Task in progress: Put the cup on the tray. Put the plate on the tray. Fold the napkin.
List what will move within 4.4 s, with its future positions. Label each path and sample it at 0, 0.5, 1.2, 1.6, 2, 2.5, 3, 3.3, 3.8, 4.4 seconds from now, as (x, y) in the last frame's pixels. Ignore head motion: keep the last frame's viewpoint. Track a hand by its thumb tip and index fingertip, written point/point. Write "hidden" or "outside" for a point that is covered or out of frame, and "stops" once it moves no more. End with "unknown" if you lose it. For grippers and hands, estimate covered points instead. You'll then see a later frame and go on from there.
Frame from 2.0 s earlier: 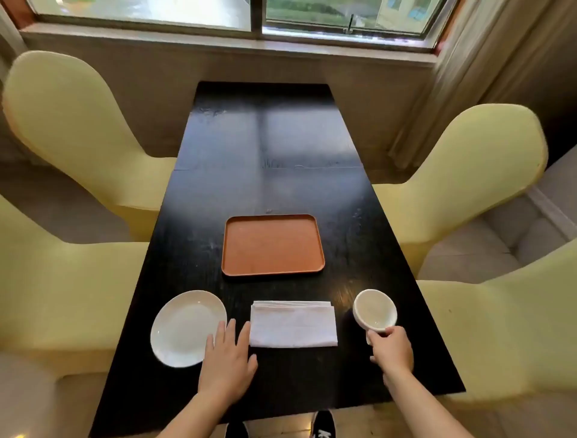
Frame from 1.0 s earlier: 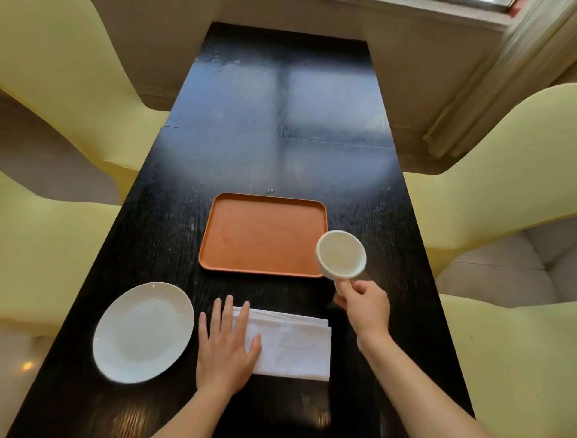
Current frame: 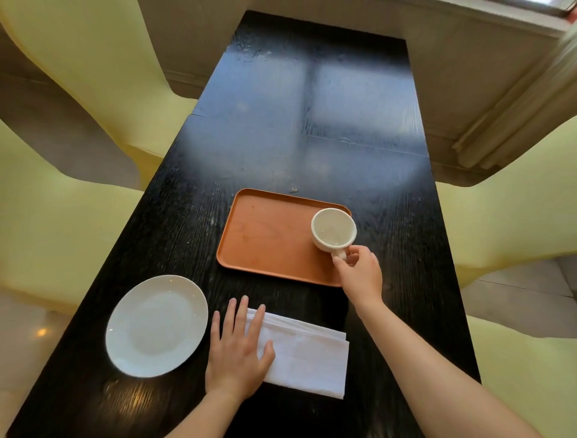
white plate: (157, 326) (157, 326) (157, 323) (206, 265) (259, 228) (260, 222) stops
left hand: (267, 345)/(258, 310) (258, 349)/(247, 309) (261, 351)/(246, 315) (259, 350)/(250, 311) (259, 360)/(250, 322) (260, 365)/(251, 325) (260, 357)/(249, 316) (249, 346)/(230, 317) (247, 343)/(234, 338) (243, 346)/(238, 344)
right hand: (335, 255)/(345, 251) (221, 287)/(225, 281) (203, 297)/(208, 303) (250, 264)/(245, 267) (286, 247)/(288, 247) (283, 243)/(289, 240) (321, 293)/(323, 283) (356, 360)/(360, 347) (341, 365)/(341, 362) (346, 357)/(344, 354)

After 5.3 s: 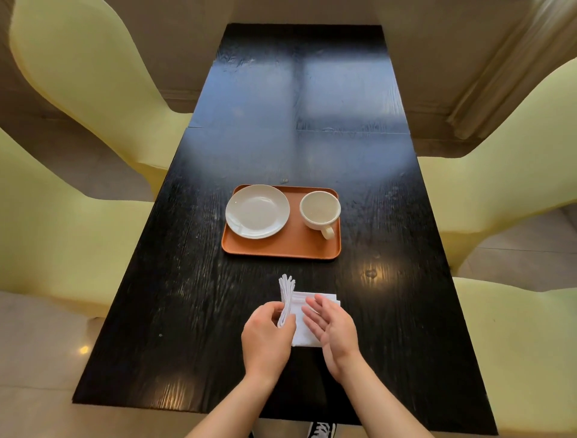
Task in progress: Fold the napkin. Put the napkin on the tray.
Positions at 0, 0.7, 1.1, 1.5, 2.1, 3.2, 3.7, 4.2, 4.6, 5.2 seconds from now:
white cloth napkin: (299, 314) (318, 316) (317, 317) (316, 318) (319, 326) (303, 265) (303, 247) stops
left hand: (291, 314)/(292, 308) (341, 365)/(340, 351) (337, 382)/(334, 350) (337, 386)/(334, 338) (315, 354)/(305, 327) (282, 265)/(277, 258) (278, 246)/(275, 240) (240, 263)/(240, 253) (223, 257)/(209, 239) (224, 260)/(210, 243)
right hand: (321, 298)/(313, 296) (337, 306)/(337, 312) (336, 303)/(341, 300) (328, 301)/(326, 294) (335, 311)/(332, 307) (319, 271)/(325, 271) (316, 254)/(322, 253) (333, 260)/(337, 259) (330, 227)/(340, 225) (325, 223)/(326, 232)

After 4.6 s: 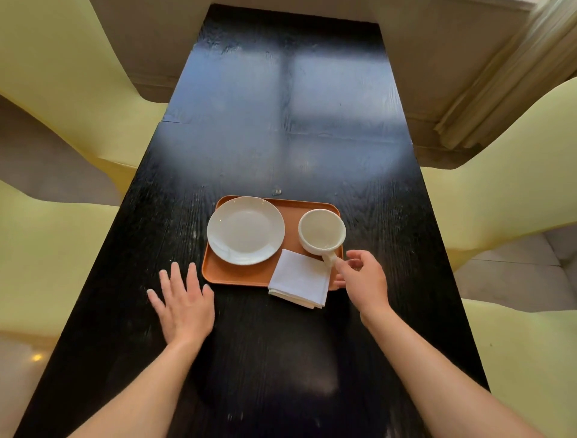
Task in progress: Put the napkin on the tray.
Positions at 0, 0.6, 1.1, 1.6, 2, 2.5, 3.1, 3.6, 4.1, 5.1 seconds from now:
white cup: (321, 232) (321, 229) (321, 212) (320, 209) stops
white cloth napkin: (300, 278) (300, 278) (300, 278) (300, 278) (300, 278) (299, 277) (313, 263) (313, 261) (313, 260) (322, 260)
right hand: (335, 255)/(345, 251) (327, 247)/(329, 258) (325, 230)/(323, 239) (323, 226)/(321, 234) (321, 223)/(321, 231) (284, 315)/(296, 295) (321, 282)/(319, 278) (319, 273)/(324, 257) (307, 279)/(309, 263) (286, 240)/(281, 243)

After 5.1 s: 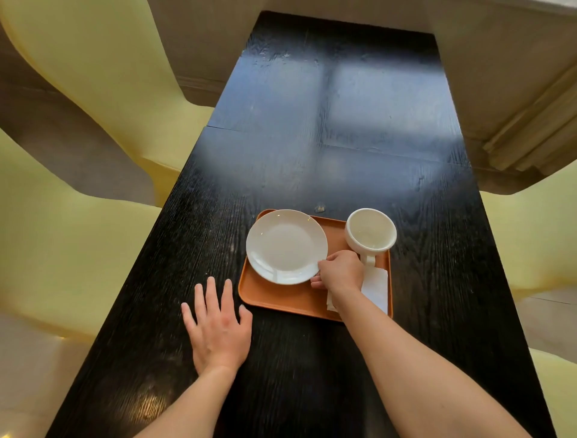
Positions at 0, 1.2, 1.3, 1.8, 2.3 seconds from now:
white cloth napkin: (368, 291) (368, 291) (368, 291) (353, 287) (356, 287)
right hand: (328, 263)/(324, 266) (320, 261)/(323, 260) (320, 261)/(323, 260) (349, 277)/(350, 274) (349, 296)/(349, 290)

